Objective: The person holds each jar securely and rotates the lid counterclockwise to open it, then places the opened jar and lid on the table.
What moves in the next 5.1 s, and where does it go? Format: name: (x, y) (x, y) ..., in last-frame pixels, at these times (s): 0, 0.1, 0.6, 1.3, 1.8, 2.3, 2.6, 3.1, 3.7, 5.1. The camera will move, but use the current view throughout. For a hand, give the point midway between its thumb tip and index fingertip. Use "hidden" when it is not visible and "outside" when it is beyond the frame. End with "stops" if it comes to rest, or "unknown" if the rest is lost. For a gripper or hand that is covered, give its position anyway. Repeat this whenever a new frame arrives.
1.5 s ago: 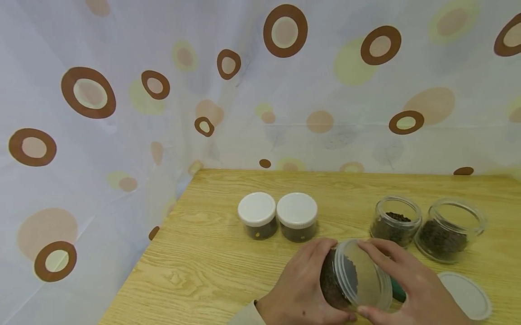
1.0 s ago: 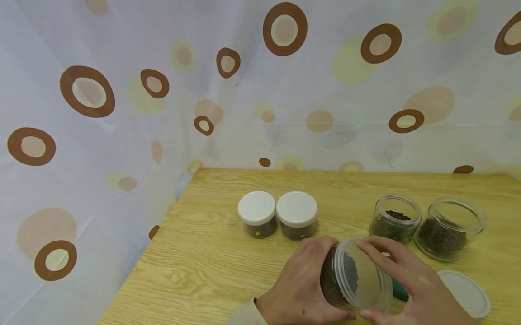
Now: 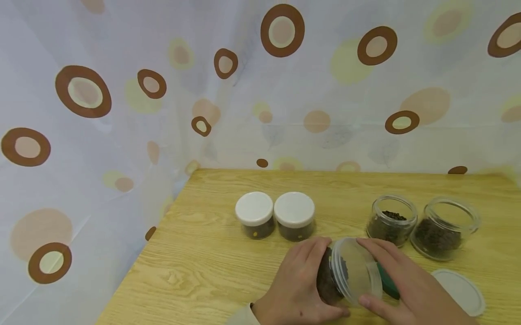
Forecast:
right hand: (358, 261) (358, 259) (356, 261) (355, 274) (362, 263) (362, 265) (359, 271) (357, 269) (364, 255) (364, 256)

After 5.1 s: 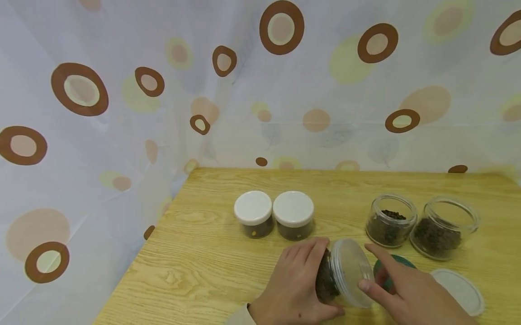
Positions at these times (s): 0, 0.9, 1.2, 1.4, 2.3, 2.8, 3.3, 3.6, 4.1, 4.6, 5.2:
clear plastic jar of coffee beans: (328, 274) (331, 284) (331, 285) (331, 283) (329, 280) (331, 281) (338, 283) (340, 273) (322, 242) (335, 243) (352, 230)
translucent plastic lid: (353, 273) (357, 284) (358, 284) (358, 283) (354, 280) (355, 282) (367, 284) (385, 283) (398, 292) (398, 293) (404, 289)
left hand: (342, 270) (344, 278) (344, 277) (343, 276) (340, 274) (342, 276) (344, 275) (341, 268) (322, 242) (333, 239) (350, 226)
right hand: (363, 255) (353, 276) (354, 276) (359, 274) (353, 264) (352, 274) (365, 273) (378, 272) (393, 278) (393, 282) (396, 273)

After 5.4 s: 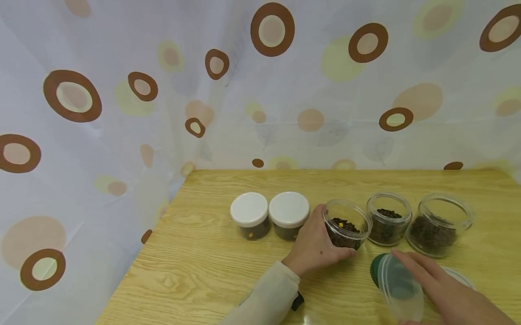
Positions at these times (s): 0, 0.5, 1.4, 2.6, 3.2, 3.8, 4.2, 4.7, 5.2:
clear plastic jar of coffee beans: (347, 227) (347, 221) (341, 215) (337, 214) stops
translucent plastic lid: (401, 288) (398, 291) (400, 295) (378, 288) (354, 271) (341, 264) stops
left hand: (346, 224) (345, 217) (336, 219) (323, 266) (314, 280) (315, 287) (314, 289) (315, 291) (318, 280)
right hand: (394, 272) (393, 278) (394, 282) (370, 277) (348, 266) (337, 261) (335, 261) (336, 262) (353, 253)

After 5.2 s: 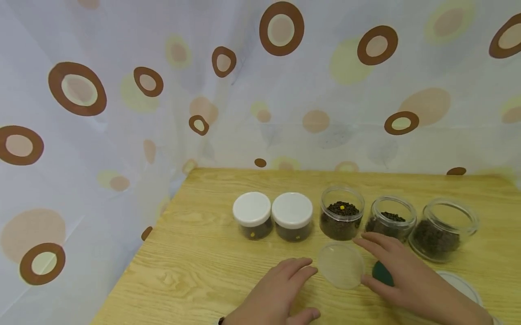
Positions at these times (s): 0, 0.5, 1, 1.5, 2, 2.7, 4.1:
small plastic jar of coffee beans: (292, 231) (292, 231) (292, 231) (292, 231) (301, 230) (304, 231) (305, 240)
white ribbed screw lid: (291, 209) (291, 209) (291, 209) (291, 209) (299, 210) (302, 211) (305, 218)
left hand: (321, 282) (313, 255) (306, 227) (304, 212) (304, 212) (306, 209) (309, 219)
right hand: (357, 255) (379, 268) (394, 274) (398, 272) (398, 274) (396, 277) (387, 279)

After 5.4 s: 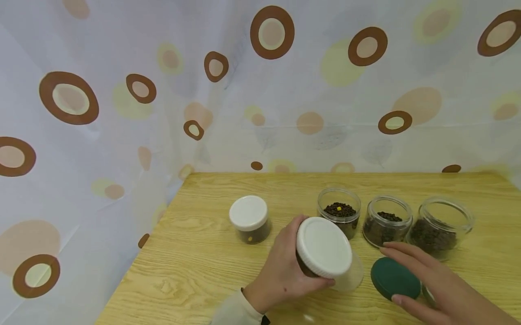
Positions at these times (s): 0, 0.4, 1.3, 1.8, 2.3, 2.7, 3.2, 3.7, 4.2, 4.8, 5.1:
small plastic jar of coffee beans: (309, 264) (321, 276) (340, 288) (335, 282) (338, 283) (337, 283) (337, 285) (340, 279) (341, 280) (332, 286) (331, 286)
white ribbed screw lid: (324, 246) (341, 267) (361, 277) (362, 276) (363, 277) (362, 279) (362, 282) (362, 272) (362, 274) (357, 278) (357, 277)
left hand: (325, 244) (344, 263) (357, 272) (350, 271) (353, 273) (352, 273) (352, 276) (352, 264) (352, 266) (350, 272) (349, 270)
right hand: (384, 267) (371, 262) (355, 266) (359, 267) (359, 262) (357, 269) (358, 274) (360, 258) (359, 264) (353, 276) (355, 274)

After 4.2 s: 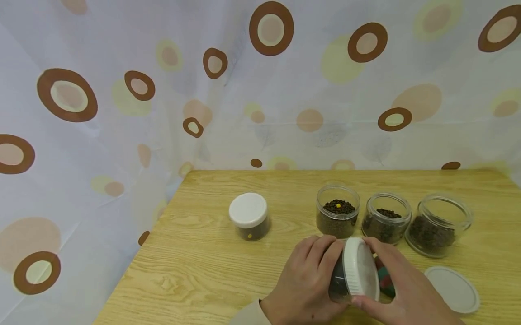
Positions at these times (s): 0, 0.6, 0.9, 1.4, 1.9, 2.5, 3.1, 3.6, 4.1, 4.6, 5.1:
small plastic jar of coffee beans: (339, 276) (330, 282) (330, 282) (333, 281) (331, 283) (331, 282) (331, 286) (333, 289) (332, 284) (333, 286) (330, 288)
white ribbed screw lid: (361, 271) (356, 274) (355, 274) (356, 275) (355, 278) (356, 276) (355, 281) stops
left hand: (351, 263) (348, 269) (348, 267) (348, 267) (346, 270) (350, 271) (350, 273) (353, 276) (349, 270) (350, 273) (351, 276)
right hand: (358, 260) (352, 272) (353, 270) (361, 259) (353, 271) (364, 257) (355, 272) (357, 279) (363, 262) (360, 273) (359, 278)

